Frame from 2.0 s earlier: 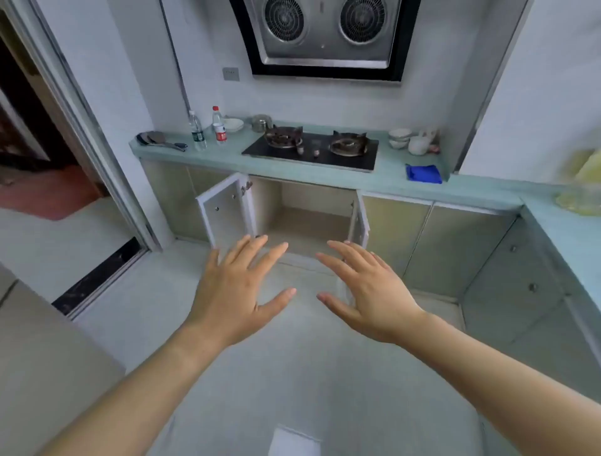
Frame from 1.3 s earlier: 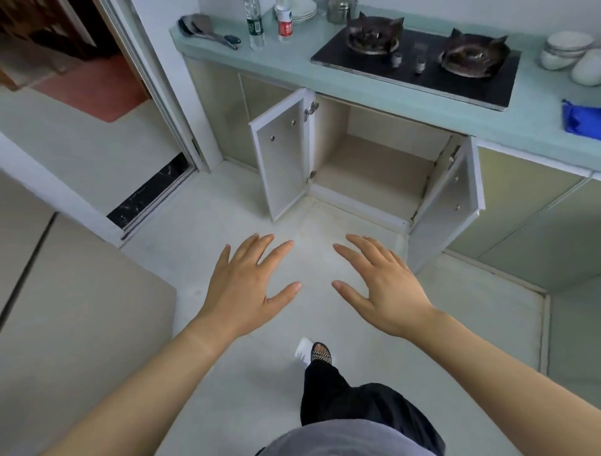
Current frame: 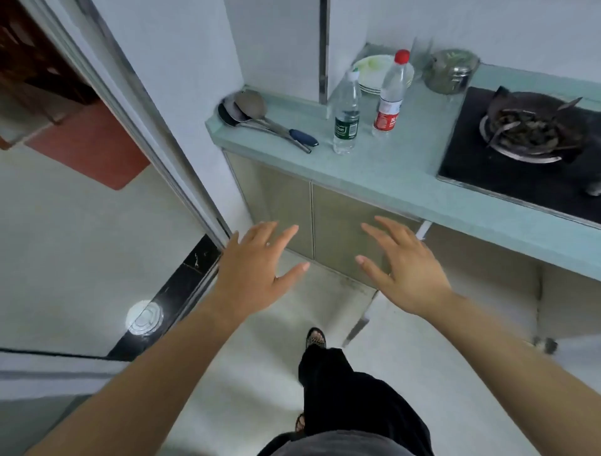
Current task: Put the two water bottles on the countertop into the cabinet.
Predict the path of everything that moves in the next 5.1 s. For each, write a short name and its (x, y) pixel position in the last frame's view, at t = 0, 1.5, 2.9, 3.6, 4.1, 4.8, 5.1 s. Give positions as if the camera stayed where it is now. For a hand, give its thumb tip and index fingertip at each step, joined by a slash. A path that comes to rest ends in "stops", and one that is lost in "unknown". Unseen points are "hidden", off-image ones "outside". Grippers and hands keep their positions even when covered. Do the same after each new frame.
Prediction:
green-label water bottle with white cap: (347, 117) (347, 117) (358, 107) (369, 206) (423, 392) outside outside
red-label water bottle with red cap: (391, 96) (394, 94) (392, 144) (365, 270) outside outside outside
left hand: (304, 262)/(292, 230) (354, 125)/(362, 120) (354, 109)/(362, 97) (384, 210)/(400, 200) (452, 425)/(478, 396) outside outside
right hand: (363, 255)/(364, 223) (374, 105)/(409, 93) (382, 145)/(421, 130) (367, 265)/(411, 282) outside outside outside

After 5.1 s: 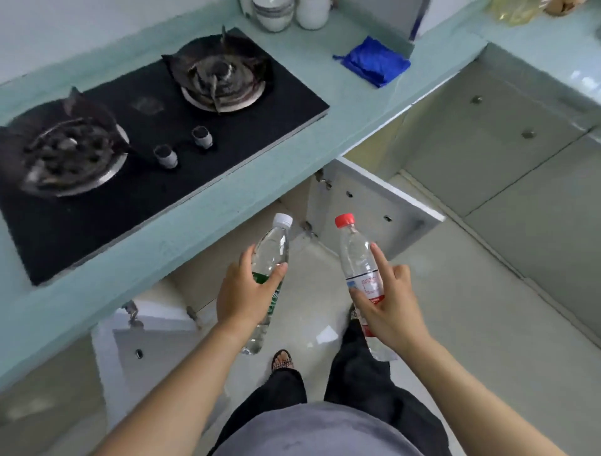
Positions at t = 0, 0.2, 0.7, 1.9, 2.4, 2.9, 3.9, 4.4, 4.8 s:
green-label water bottle with white cap: (267, 280) (248, 275) (244, 279) (204, 268) (193, 272) stops
red-label water bottle with red cap: (363, 285) (332, 244) (289, 251) (243, 269) (243, 268) (241, 269) (211, 264) stops
left hand: (286, 262)/(258, 243) (260, 250)/(231, 249) (251, 266)/(227, 265) (209, 265)/(192, 264) (200, 271)/(181, 272) (220, 287)/(208, 285) (219, 289)/(209, 286) (221, 290)/(210, 286) (236, 291)/(222, 284)
right hand: (353, 285)/(374, 239) (326, 253)/(329, 208) (285, 255)/(276, 228) (243, 273)/(239, 259) (243, 274)/(240, 261) (240, 272)/(236, 256) (212, 271)/(211, 257) (235, 276)/(231, 263) (255, 276)/(252, 261)

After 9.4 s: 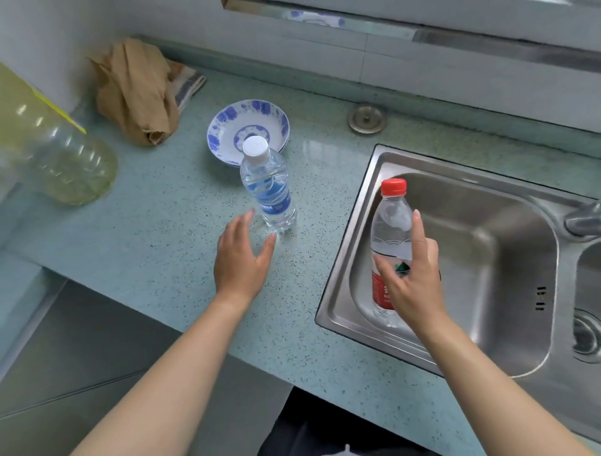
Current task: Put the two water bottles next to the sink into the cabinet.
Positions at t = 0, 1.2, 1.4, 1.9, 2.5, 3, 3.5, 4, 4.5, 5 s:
blue-label water bottle with white cap: (269, 186) (325, 340) (340, 451) outside hidden hidden outside outside outside outside
red-cap water bottle with green mountain logo: (393, 252) (441, 372) (459, 441) outside outside outside outside outside outside outside
left hand: (271, 232)/(250, 208) (344, 334)/(316, 292) (354, 435)/(306, 404) outside unknown
right hand: (375, 256)/(414, 210) (418, 358)/(439, 306) (435, 437)/(445, 378) outside unknown

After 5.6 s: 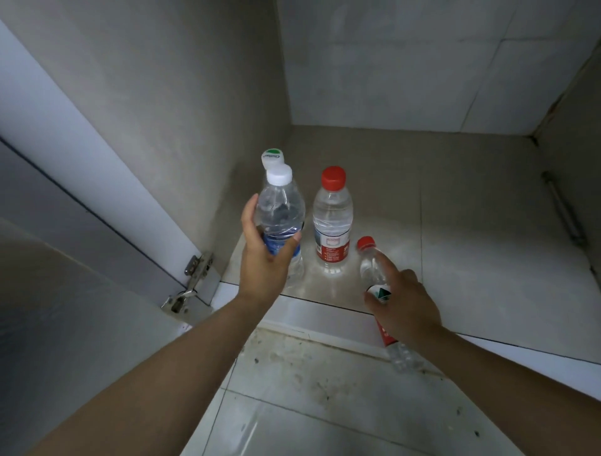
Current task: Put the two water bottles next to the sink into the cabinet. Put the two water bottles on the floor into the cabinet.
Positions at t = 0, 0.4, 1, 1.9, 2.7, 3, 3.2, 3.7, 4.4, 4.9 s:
blue-label water bottle with white cap: (281, 226) (277, 235) (271, 237) (271, 237) (271, 237) (271, 237) (271, 237) hidden hidden hidden
red-cap water bottle with green mountain logo: (383, 301) (382, 301) (385, 261) (389, 243) (421, 194) (421, 194) (421, 194) (421, 194) hidden hidden
left hand: (299, 240)/(261, 197) (293, 253)/(254, 208) (324, 325)/(305, 289) (328, 325)/(313, 293) unknown
right hand: (367, 289)/(379, 250) (365, 290)/(380, 249) (367, 266)/(387, 215) (376, 270)/(412, 217) unknown

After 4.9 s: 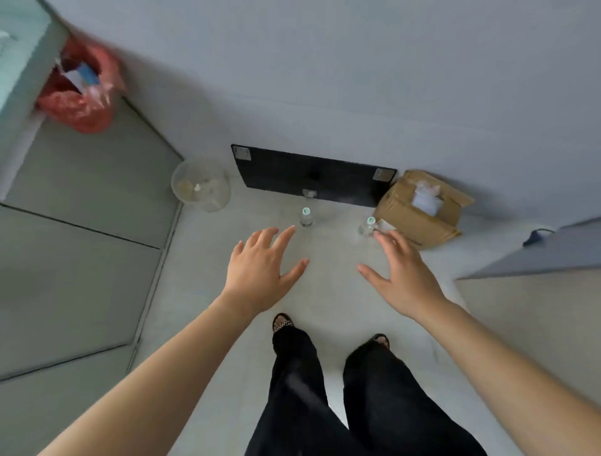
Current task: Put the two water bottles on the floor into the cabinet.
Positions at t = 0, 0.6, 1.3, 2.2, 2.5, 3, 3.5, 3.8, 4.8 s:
green-label water bottle with white cap: (306, 217) (306, 217) (306, 217) (306, 217) (306, 217) (306, 217) (315, 209) (327, 214) (347, 226)
green-label water bottle with white cap: (367, 227) (367, 227) (367, 227) (357, 239) (353, 242) (342, 239) (344, 240) (352, 242) (440, 228)
left hand: (306, 256)/(292, 222) (348, 235)/(343, 220) (337, 242)/(337, 229) (337, 242)/(337, 229) (335, 243)/(336, 231) (314, 240)/(310, 229) (318, 217)/(311, 204) (331, 216)/(326, 203) (361, 197)/(330, 176)
right hand: (360, 263)/(377, 231) (370, 242)/(385, 231) (357, 232)/(375, 225) (353, 241)/(367, 229) (350, 243)/(361, 231) (337, 237)/(349, 225) (340, 239)/(352, 226) (348, 239)/(361, 228) (421, 222)/(453, 179)

